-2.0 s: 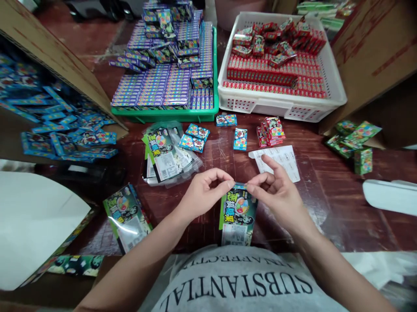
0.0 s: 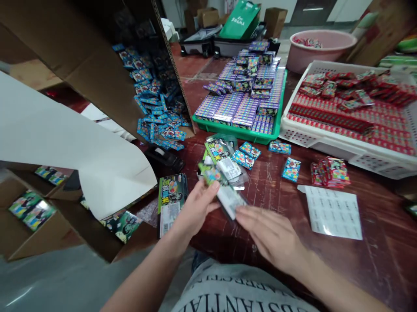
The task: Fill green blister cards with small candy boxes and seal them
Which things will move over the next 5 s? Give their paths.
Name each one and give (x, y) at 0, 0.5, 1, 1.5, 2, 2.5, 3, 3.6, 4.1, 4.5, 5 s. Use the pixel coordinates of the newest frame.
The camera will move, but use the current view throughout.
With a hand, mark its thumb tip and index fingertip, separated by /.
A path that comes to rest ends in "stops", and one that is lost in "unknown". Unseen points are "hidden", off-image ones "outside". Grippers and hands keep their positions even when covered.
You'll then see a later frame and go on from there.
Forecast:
green blister card: (222, 189) (266, 215) (279, 217) (266, 207) (260, 204) (260, 204) (266, 199) (269, 195) (275, 197) (274, 205) (280, 230)
blue candy box: (292, 169) (292, 169) (292, 169) (292, 169) (292, 169) (303, 175) (343, 201) (293, 232) (311, 251) (312, 253) (334, 253)
purple candy box: hidden hidden hidden hidden hidden (276, 89) (317, 232) (322, 246) (351, 271) (355, 275) (376, 280)
left hand: (218, 185)/(218, 179) (277, 221)/(288, 218) (292, 222)/(289, 214) (263, 192)/(260, 192) (272, 111)/(273, 108) (277, 103)/(278, 97) (293, 222)/(306, 195) (286, 242)/(311, 221) (316, 268)/(339, 236) (271, 206)/(309, 221) (274, 262)/(306, 237)
right hand: (250, 229)/(234, 219) (286, 210)/(289, 191) (330, 215)/(316, 205) (281, 202)/(274, 207) (294, 175)/(298, 151) (303, 185)/(316, 157) (345, 223)/(370, 190) (301, 254)/(314, 220) (338, 292)/(353, 255) (317, 278)/(328, 242) (336, 276)/(353, 248)

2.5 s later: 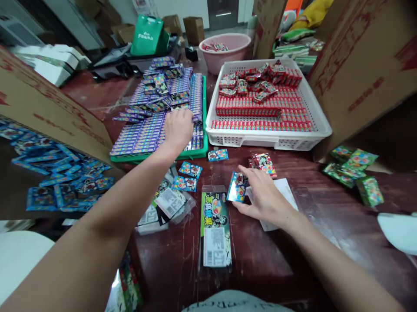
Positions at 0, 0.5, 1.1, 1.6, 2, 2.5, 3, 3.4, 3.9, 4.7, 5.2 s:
green blister card: (216, 228) (218, 223) (217, 220) (220, 222) (222, 233) (238, 255) (239, 256) (240, 261) (233, 252) (235, 259) (231, 254)
blue candy box: (237, 187) (269, 209) (248, 252) (271, 261) (272, 264) (290, 251) (300, 289) (287, 275) (297, 250) (277, 253) (266, 259)
purple candy box: (179, 111) (260, 250) (268, 264) (299, 274) (300, 282) (318, 274) outside (320, 297) (325, 274) (305, 278) (286, 270)
left hand: (191, 122)/(192, 114) (239, 247)/(242, 211) (241, 274)/(255, 237) (276, 282)/(284, 236) (217, 237)/(253, 239) (238, 301)/(259, 252) (249, 281)/(258, 244) (249, 284)/(259, 244) (246, 278)/(251, 240) (248, 281)/(249, 232) (246, 278)/(251, 236)
right hand: (238, 200)/(239, 167) (272, 237)/(280, 194) (260, 274)/(259, 231) (301, 296)/(299, 251) (279, 293)/(276, 250) (294, 279)/(298, 242) outside/(299, 269) (298, 301)/(287, 261) (301, 271)/(301, 240) (280, 282)/(282, 245) (275, 297)/(270, 241)

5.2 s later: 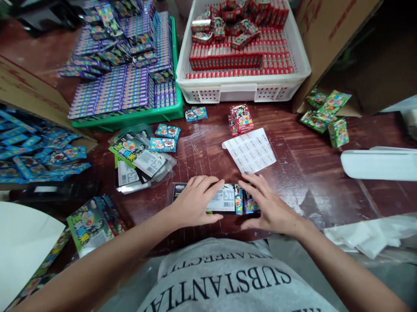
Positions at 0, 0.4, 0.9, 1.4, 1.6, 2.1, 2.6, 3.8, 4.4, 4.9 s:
green blister card: (206, 198) (209, 196) (212, 191) (216, 189) (219, 189) (219, 189) (219, 189) (225, 188) (225, 202) (224, 200)
purple candy box: (251, 200) (248, 198) (250, 193) (242, 188) hidden hidden hidden hidden hidden hidden
red candy box: (242, 117) (242, 117) (242, 117) (242, 117) (242, 117) (255, 128) (275, 202) (276, 208) (253, 204) hidden
green candy box: (314, 122) (314, 122) (314, 122) (314, 122) (314, 122) (320, 115) (293, 138) (293, 212) (262, 205) (255, 201)
left hand: (221, 216)/(225, 183) (223, 217)/(226, 182) (227, 209)/(227, 176) (224, 207)/(228, 177) (235, 174)/(237, 147) (264, 141)/(267, 104) (281, 215)/(283, 183) (238, 206)/(243, 164) (231, 220)/(240, 190) (233, 219)/(240, 187)
right hand: (244, 224)/(240, 183) (253, 215)/(241, 187) (255, 211)/(250, 189) (245, 220)/(241, 193) (282, 164)/(283, 141) (328, 124)/(337, 97) (292, 146)/(307, 123) (287, 227)/(288, 191) (261, 227)/(257, 185) (265, 219)/(255, 188)

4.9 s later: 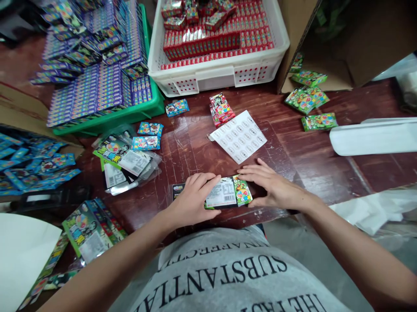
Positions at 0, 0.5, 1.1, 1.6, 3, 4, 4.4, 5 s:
green blister card: (206, 192) (200, 187) (219, 189) (208, 189) (214, 187) (219, 179) (219, 179) (209, 194)
green candy box: (242, 190) (241, 178) (221, 150) hidden hidden hidden hidden hidden
left hand: (218, 210)/(223, 178) (214, 201)/(213, 167) (217, 178)/(201, 151) (199, 169)/(201, 157) (210, 161)/(209, 161) (235, 119)/(233, 132) (239, 129)/(230, 116) (195, 164)/(197, 165)
right hand: (249, 207)/(236, 178) (247, 198)/(244, 167) (233, 162)/(233, 143) (222, 165)/(219, 161) (228, 138)/(224, 132) (256, 112)/(253, 109) (265, 106)/(276, 72) (214, 156)/(212, 128)

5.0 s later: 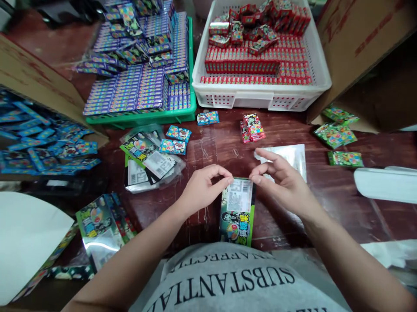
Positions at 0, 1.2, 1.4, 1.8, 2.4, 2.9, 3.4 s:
green blister card: (237, 211) (246, 202) (255, 216) (243, 220) (245, 223) (247, 227) (248, 228)
left hand: (230, 179)/(231, 180) (222, 209)/(221, 191) (233, 207)/(229, 188) (235, 191)/(237, 185) (243, 195)/(239, 194) (247, 203)/(245, 195) (248, 200)/(247, 196)
right hand: (256, 178)/(257, 150) (276, 189)/(303, 162) (267, 193)/(301, 163) (266, 197)/(286, 172) (266, 201)/(281, 165) (272, 200)/(288, 161) (260, 203)/(257, 200)

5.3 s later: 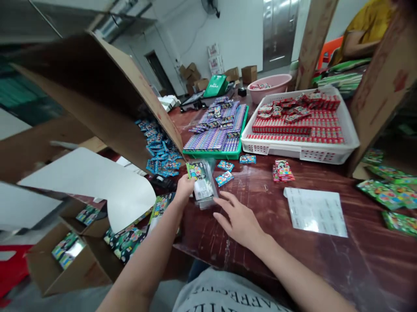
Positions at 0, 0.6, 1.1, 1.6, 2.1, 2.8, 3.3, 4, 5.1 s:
green blister card: (199, 180) (221, 204) (228, 211) (233, 212) stops
stack of empty blister cards: (203, 185) (200, 177) stops
blue candy box: (224, 179) (224, 179) (224, 179) (224, 179) (224, 179) (227, 173) (267, 200) (261, 208) (260, 205)
red candy box: (283, 170) (283, 170) (283, 170) (283, 170) (283, 170) (278, 165) (300, 215) stops
green candy box: (400, 223) (400, 223) (400, 223) (400, 223) (400, 223) (400, 223) (400, 223) outside (328, 228)
left hand: (200, 172)/(198, 171) (230, 196)/(232, 188) (233, 206)/(228, 210) (228, 203)/(229, 206) (225, 200)/(224, 193) (219, 178)/(231, 171) (264, 201)/(269, 191) (263, 222)/(273, 192) (244, 129)/(243, 120)
right hand: (218, 213)/(214, 200) (243, 189)/(240, 178) (248, 201)/(247, 197) (238, 199)/(238, 205) (238, 196)/(241, 203) (276, 174)/(272, 156) (292, 225)/(286, 199) (404, 211)/outside (318, 240)/(333, 209)

